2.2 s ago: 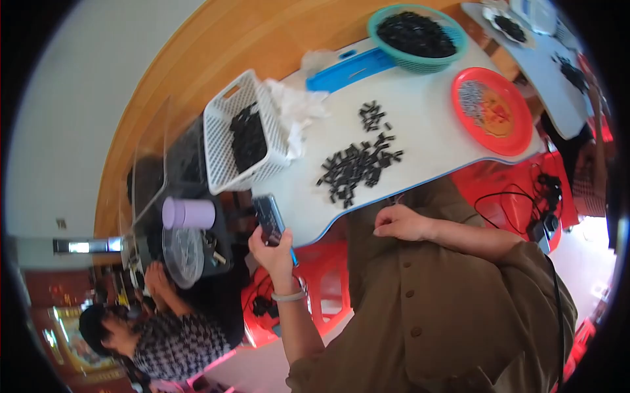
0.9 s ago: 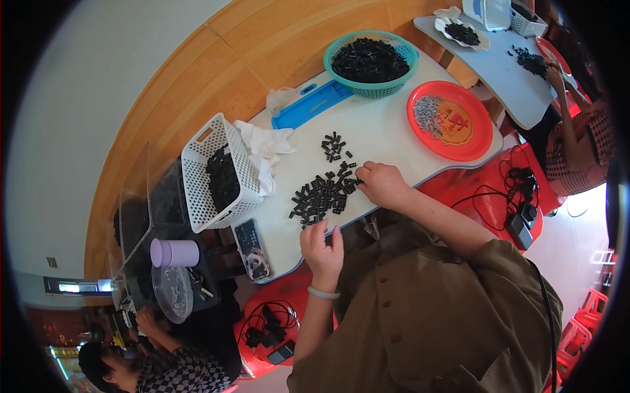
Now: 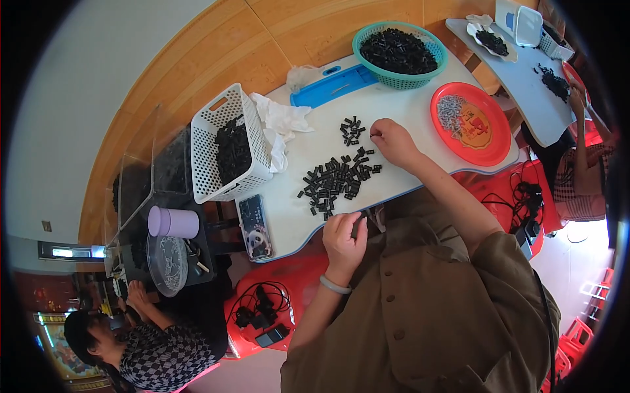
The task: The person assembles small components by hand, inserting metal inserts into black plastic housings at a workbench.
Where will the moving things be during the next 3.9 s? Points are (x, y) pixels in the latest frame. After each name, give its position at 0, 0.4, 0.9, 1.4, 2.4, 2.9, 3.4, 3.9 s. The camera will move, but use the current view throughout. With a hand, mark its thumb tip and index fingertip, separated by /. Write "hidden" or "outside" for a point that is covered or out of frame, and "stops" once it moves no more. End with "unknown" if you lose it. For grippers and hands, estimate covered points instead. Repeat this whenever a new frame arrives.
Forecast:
black plastic housing: (360, 217) (363, 198) (371, 205) (384, 227) (377, 222) (385, 217) (393, 236) (393, 233)
small metal spring: hidden hidden hidden hidden hidden (495, 100) (391, 231) hidden
left hand: (363, 221)/(357, 217) (368, 205)/(364, 191) (375, 210)/(374, 203) (394, 232)/(382, 225) (385, 226)/(376, 223) (391, 222)/(383, 219) (397, 245)/(392, 236) (393, 240)/(396, 235)
right hand: (375, 138)/(374, 135) (366, 198)/(367, 194) (434, 139)/(436, 133) (455, 137)/(458, 134) (459, 133)/(456, 127) (498, 101)/(494, 98) (402, 226)/(395, 226) (398, 227)/(388, 228)

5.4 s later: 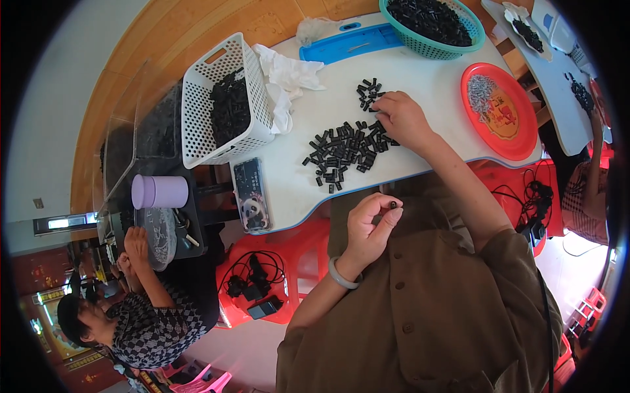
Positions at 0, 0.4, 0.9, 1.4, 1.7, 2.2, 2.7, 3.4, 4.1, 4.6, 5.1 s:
black plastic housing: (393, 204) (390, 201) (386, 197) (381, 197) (380, 196) (384, 198) (402, 240) (404, 239) (403, 234) (394, 238) (389, 219)
small black plastic plunger: hidden hidden hidden hidden (370, 103) (395, 151) (419, 180) (414, 224) (403, 233) (396, 235) (390, 216)
small metal spring: (393, 204) (390, 201) (386, 197) (381, 197) (380, 196) (384, 198) (402, 239) (404, 238) hidden hidden hidden
right hand: (382, 115)/(377, 110) (384, 95)/(378, 90) (378, 104)/(377, 102) (375, 108)/(371, 102) (376, 107)/(371, 102) (403, 144)/(389, 147) (425, 170)/(410, 171) (427, 220)/(417, 211) (417, 229)/(406, 228) (404, 246)/(397, 238) (400, 232)/(387, 228)

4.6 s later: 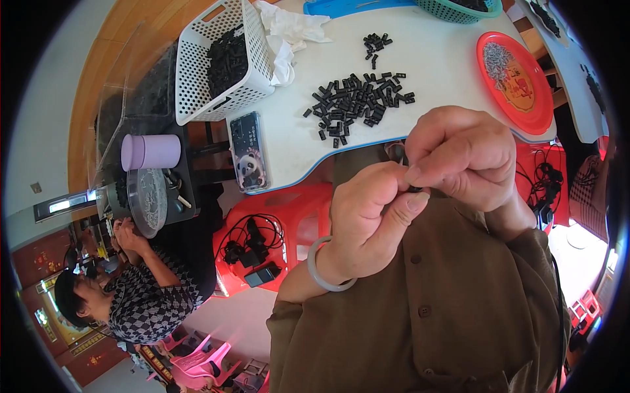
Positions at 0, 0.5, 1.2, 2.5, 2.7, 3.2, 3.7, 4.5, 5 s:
black plastic housing: (414, 189) (406, 168) hidden hidden hidden hidden hidden hidden hidden
small black plastic plunger: (416, 186) (408, 165) hidden hidden hidden hidden hidden hidden hidden
black plastic housing: hidden hidden hidden hidden (403, 75) (409, 77) (435, 154) (400, 152) (399, 157)
left hand: (422, 197)/(417, 193) (416, 178)/(412, 177) (403, 167)/(404, 157) (243, 68)/(220, 58) (327, 103)/(320, 93) (373, 134)/(371, 123) (433, 162)/(437, 135) (399, 155)/(397, 138) (405, 163)/(394, 155)
right hand: (430, 197)/(421, 187) (423, 180)/(408, 174) (393, 166)/(398, 176) (417, 89)/(420, 98) (412, 79)/(412, 75) (411, 83)/(409, 80) (444, 146)/(435, 138) (425, 176)/(416, 152) (504, 91)/(506, 85)

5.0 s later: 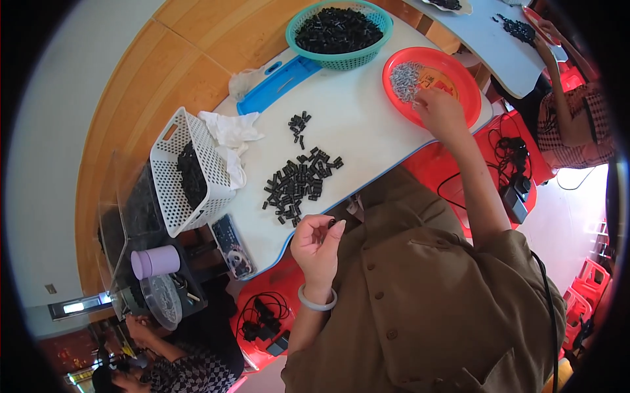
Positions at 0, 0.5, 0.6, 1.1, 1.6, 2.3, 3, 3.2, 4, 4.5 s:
black plastic housing: (332, 223) (345, 214) (345, 213) (345, 213) (327, 203) (336, 211) (340, 243) (334, 241) (313, 226) (302, 220)
small metal spring: hidden hidden hidden hidden hidden (352, 182) (340, 240) (334, 240) (315, 223) hidden
left hand: (340, 225)/(329, 223) (351, 217)/(342, 213) (351, 217)/(343, 213) (350, 216)/(341, 213) (334, 206)/(326, 204) (351, 215)/(330, 204) (360, 248)/(340, 237) (357, 246)/(337, 237) (329, 228)/(315, 225) (314, 221)/(305, 216)
right hand: (419, 109)/(419, 102) (426, 116)/(427, 112) (426, 116)/(426, 110) (430, 114)/(426, 108) (433, 99)/(434, 99) (361, 175)/(352, 178) (348, 236)/(345, 231) (346, 243)/(336, 235) (299, 117)/(293, 111) (304, 134)/(290, 122)

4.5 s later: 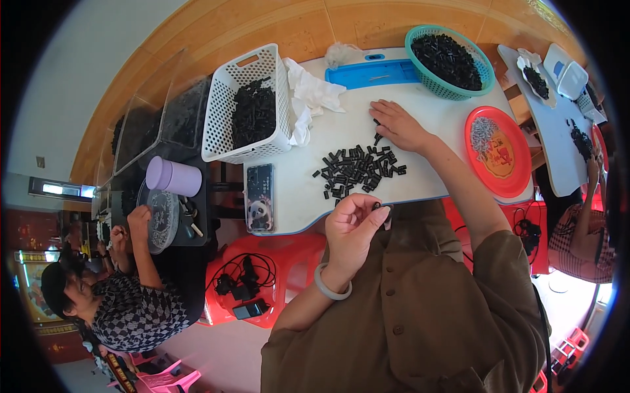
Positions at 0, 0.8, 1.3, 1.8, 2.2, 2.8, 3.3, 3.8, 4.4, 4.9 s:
black plastic housing: (377, 206) (380, 210) (371, 213) (381, 220) (395, 250) (400, 258) (395, 256) (392, 249) (387, 241) (377, 237)
small metal spring: hidden hidden hidden (381, 219) (396, 250) hidden hidden hidden hidden hidden
small black plastic plunger: hidden hidden hidden (399, 192) (410, 239) (403, 256) (399, 254) (398, 244) (390, 238) (382, 231)
small pile of black plastic plungers: (380, 121) (412, 134) (414, 136) stops
left hand: (385, 213)/(378, 204) (385, 217)/(382, 209) (379, 217)/(374, 210) (385, 229)/(379, 217) (404, 263)/(393, 249) (403, 271)/(393, 261) (404, 262)/(389, 261) (401, 258)/(386, 252) (394, 249)/(388, 243) (385, 242)/(380, 231)
right hand: (379, 130)/(372, 113) (410, 145)/(406, 123) (399, 150)/(397, 147) (403, 196)/(399, 193) (414, 240)/(406, 233) (410, 256)/(406, 249) (406, 259)/(398, 255) (417, 230)/(400, 238) (390, 232)/(380, 239) (384, 219)/(381, 237)

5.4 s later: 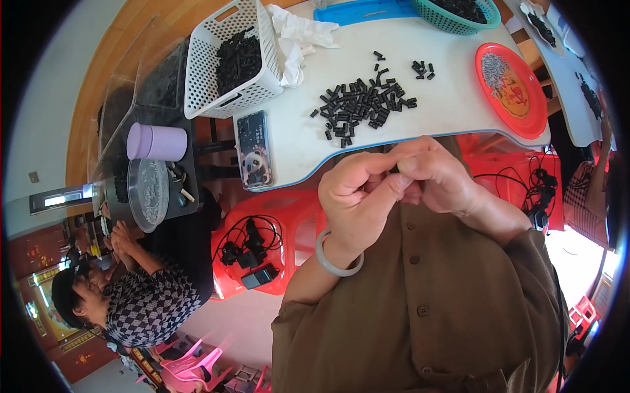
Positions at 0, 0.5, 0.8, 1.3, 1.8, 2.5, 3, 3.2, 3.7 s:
black plastic housing: (395, 169) (362, 143) (346, 131) (323, 116) hidden hidden hidden hidden hidden
left hand: (402, 174)/(401, 164) (407, 172)/(404, 163) (406, 171)/(401, 160) (331, 119)/(326, 111) (304, 81)/(292, 71) (379, 71)/(372, 69) (392, 81)/(389, 75) (389, 87)/(386, 83) (400, 88)/(402, 82)
right hand: (401, 161)/(400, 191) (398, 168)/(389, 185) (395, 165)/(397, 185) (392, 150)/(398, 162) (422, 111)/(426, 117) (419, 102)/(425, 104) (419, 102)/(424, 104) (422, 99)/(425, 101) (426, 91)/(428, 95)

